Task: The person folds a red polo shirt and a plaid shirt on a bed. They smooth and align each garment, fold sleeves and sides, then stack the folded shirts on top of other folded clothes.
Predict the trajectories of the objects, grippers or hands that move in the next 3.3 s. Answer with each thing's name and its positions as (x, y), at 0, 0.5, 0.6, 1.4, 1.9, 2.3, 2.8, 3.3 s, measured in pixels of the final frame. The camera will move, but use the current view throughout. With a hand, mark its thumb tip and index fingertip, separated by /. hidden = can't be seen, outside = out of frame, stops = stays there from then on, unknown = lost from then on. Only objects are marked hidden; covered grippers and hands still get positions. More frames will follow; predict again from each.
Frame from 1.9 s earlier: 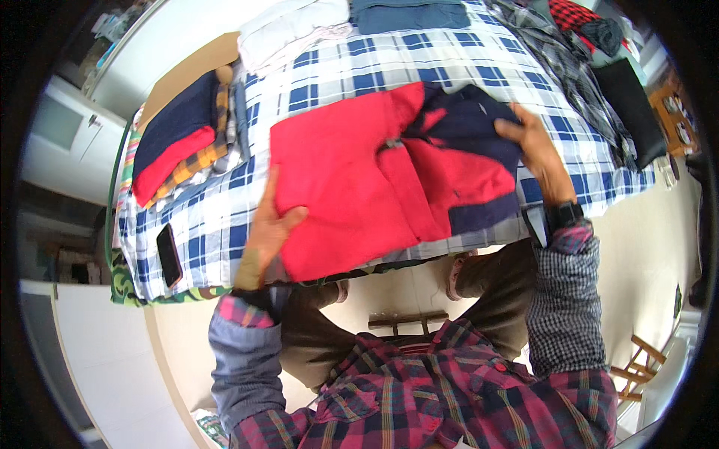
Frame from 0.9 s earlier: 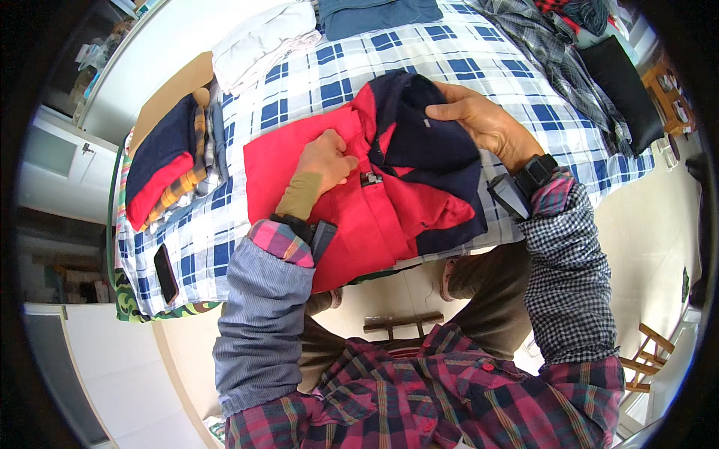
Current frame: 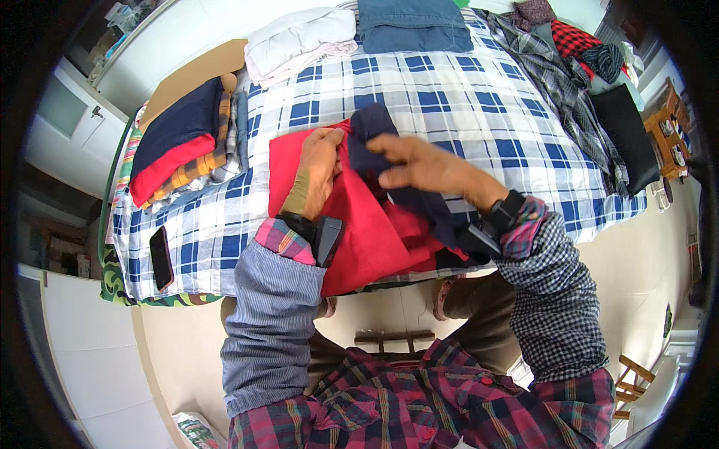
red polo shirt with navy collar and white lettering: (362, 204) (356, 211) (355, 212) (364, 203) (362, 205) (344, 199) stops
left hand: (340, 130)/(346, 130) (356, 136)/(357, 127) (352, 155)/(356, 139) (363, 234)/(361, 220) (369, 243)/(386, 232) (368, 267)/(377, 261) (381, 282)/(393, 274) (380, 272)/(392, 260)
right hand: (384, 178)/(370, 149) (348, 149)/(343, 152) (350, 161)/(344, 162) (448, 221)/(455, 221) (450, 222)/(456, 225) (399, 256)/(390, 244) (388, 258)/(375, 254) (356, 183)/(342, 150)

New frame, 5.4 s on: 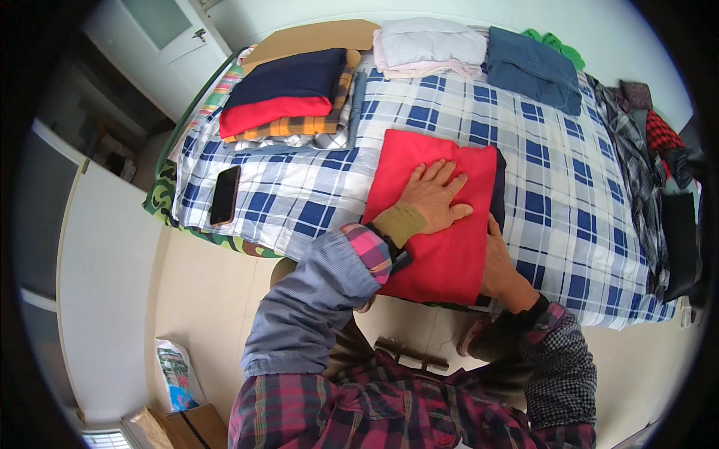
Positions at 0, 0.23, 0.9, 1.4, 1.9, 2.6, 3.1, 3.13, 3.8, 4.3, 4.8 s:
red polo shirt with navy collar and white lettering: (436, 230) (387, 230) stops
left hand: (466, 193)/(464, 167) (424, 173)/(427, 158) (314, 101)/(321, 98) (334, 106)/(332, 98) (326, 96)/(325, 92) (340, 107)/(326, 100) (332, 111)/(311, 85) (331, 111)/(311, 85) (313, 98)/(309, 95) (315, 99)/(312, 94) (279, 97)/(281, 95)
right hand: (452, 265)/(445, 232) (499, 252)/(493, 235) (358, 96)/(358, 99) (334, 79)/(337, 87) (332, 81)/(338, 87) (328, 73)/(334, 80) (323, 94)/(336, 83) (323, 90)/(337, 83) (328, 83)/(327, 79) (332, 95)/(331, 94) (319, 119)/(309, 103)

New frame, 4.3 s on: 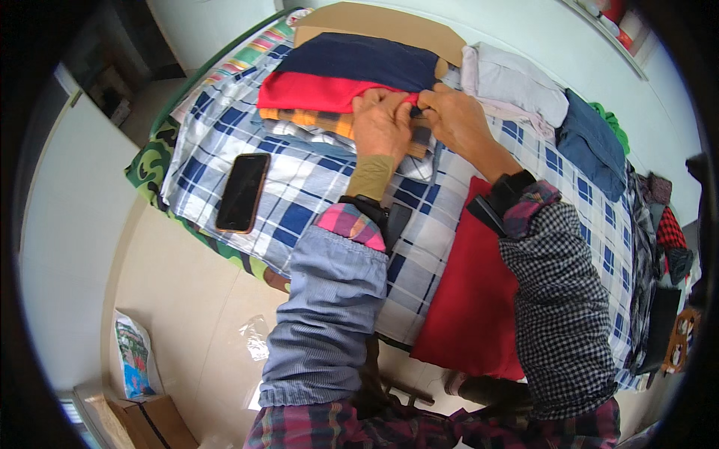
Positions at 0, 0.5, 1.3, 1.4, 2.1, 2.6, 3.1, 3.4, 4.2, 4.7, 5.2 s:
red polo shirt with navy collar and white lettering: (472, 297) (472, 297) (472, 297) (472, 297) (500, 289) (509, 288) outside (335, 65) (360, 67) (370, 58) (350, 74)
left hand: (408, 106)/(405, 98) (369, 87)/(370, 86) (386, 210)/(386, 175) (423, 247)/(419, 208) (460, 264)/(442, 222) (453, 246)/(436, 217) (408, 267)/(412, 244) (419, 296)/(429, 273) (403, 229)/(404, 209) (408, 115)/(412, 87) (273, 43)/(254, 43)
right hand: (429, 110)/(428, 109) (408, 134)/(401, 110) (581, 306)/(581, 295) (573, 310)/(567, 302) (551, 282)/(528, 275) (551, 281)/(549, 260) outside (324, 109)/(316, 76) (511, 301)/(515, 290) (509, 303)/(512, 294) (483, 162)/(488, 131)

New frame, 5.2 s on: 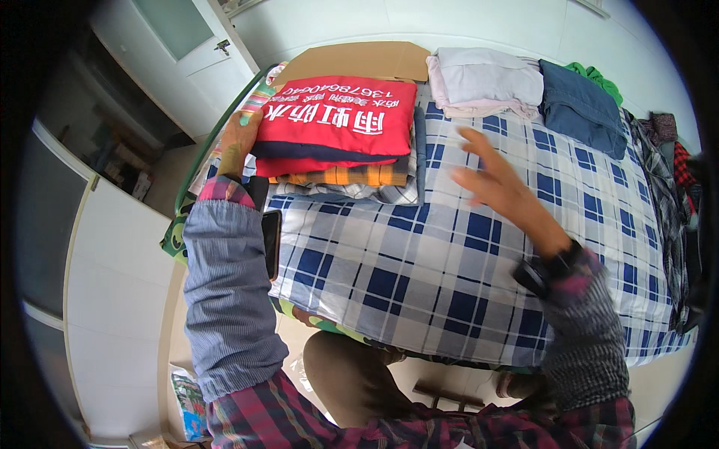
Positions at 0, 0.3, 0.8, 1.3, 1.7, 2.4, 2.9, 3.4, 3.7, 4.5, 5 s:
red polo shirt with navy collar and white lettering: (335, 119) (326, 125) (336, 124) (320, 124) stops
left hand: (258, 111)/(243, 114) (255, 152)/(252, 152) (306, 141)/(294, 128) (432, 308)/(432, 292) (472, 284)/(473, 277) (488, 288)/(489, 283) (491, 292)/(492, 287) (491, 293)/(492, 288) (491, 294)/(491, 289) (466, 291)/(466, 285) (474, 292)/(477, 288)
right hand: (456, 175)/(460, 141) (370, 136)/(386, 94) (352, 144)/(370, 116) (503, 319)/(502, 298) (563, 295)/(561, 289) (557, 301)/(556, 292) (560, 299)/(558, 291) (560, 299)/(557, 291) (561, 299)/(557, 291) (621, 272)/(630, 254) (658, 247)/(662, 241)

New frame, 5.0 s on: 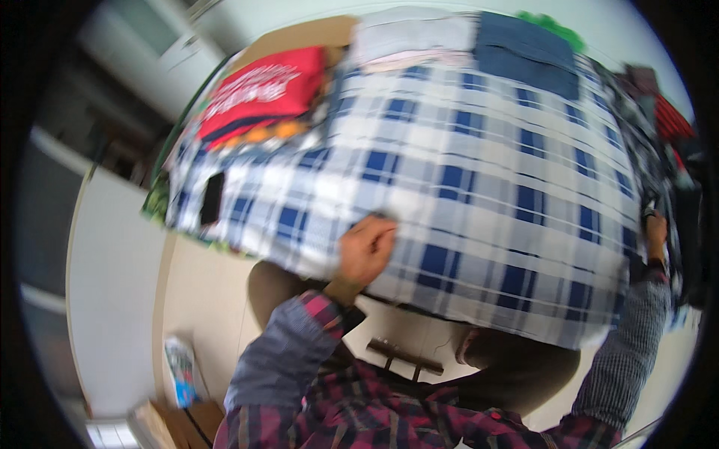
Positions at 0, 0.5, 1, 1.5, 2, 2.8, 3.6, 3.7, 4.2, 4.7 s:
gray and black plaid shirt: (643, 168) (501, 191) (527, 175) (524, 178) (522, 180) (516, 183) stops
left hand: (388, 232)/(391, 228) (394, 243)/(401, 235) (391, 249)/(397, 240) stops
right hand: (646, 218)/(650, 213) (476, 231)/(477, 218) (519, 215)/(518, 203) (516, 219)/(514, 211) (511, 219)/(513, 204) (504, 219)/(502, 212) (503, 218)/(505, 216) (504, 219)/(506, 218) stops

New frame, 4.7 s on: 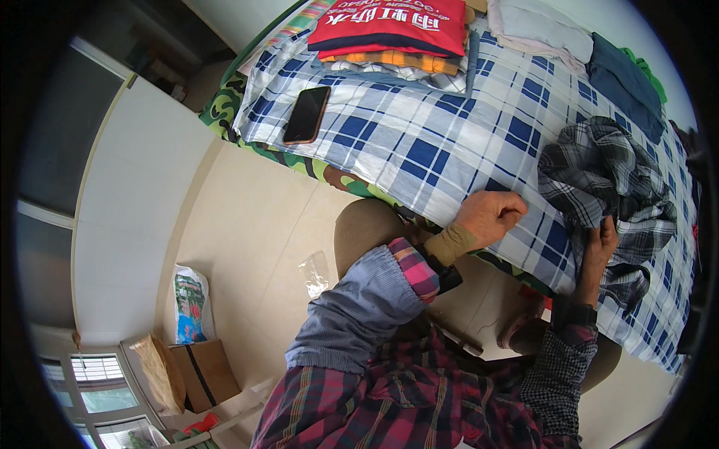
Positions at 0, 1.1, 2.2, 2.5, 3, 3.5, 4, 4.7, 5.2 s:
gray and black plaid shirt: (607, 194) (587, 209) (560, 211) (582, 216) (577, 205) (543, 205) (537, 200) (566, 213) (563, 214)
left hand: (514, 217)/(520, 212) (473, 104)/(476, 96) (462, 175)/(462, 162) (518, 189)/(520, 139) (355, 42)/(360, 32) (414, 169)/(414, 157) (412, 171)/(413, 157) (538, 105)/(527, 101) (388, 149)/(386, 151)
right hand: (594, 222)/(595, 225) (628, 251)/(631, 250) (604, 269)/(606, 271) (605, 269)/(607, 269) (600, 295)/(601, 292) (606, 285)/(605, 282) (606, 282)/(605, 267) (648, 203)/(650, 194) (665, 283)/(667, 277)

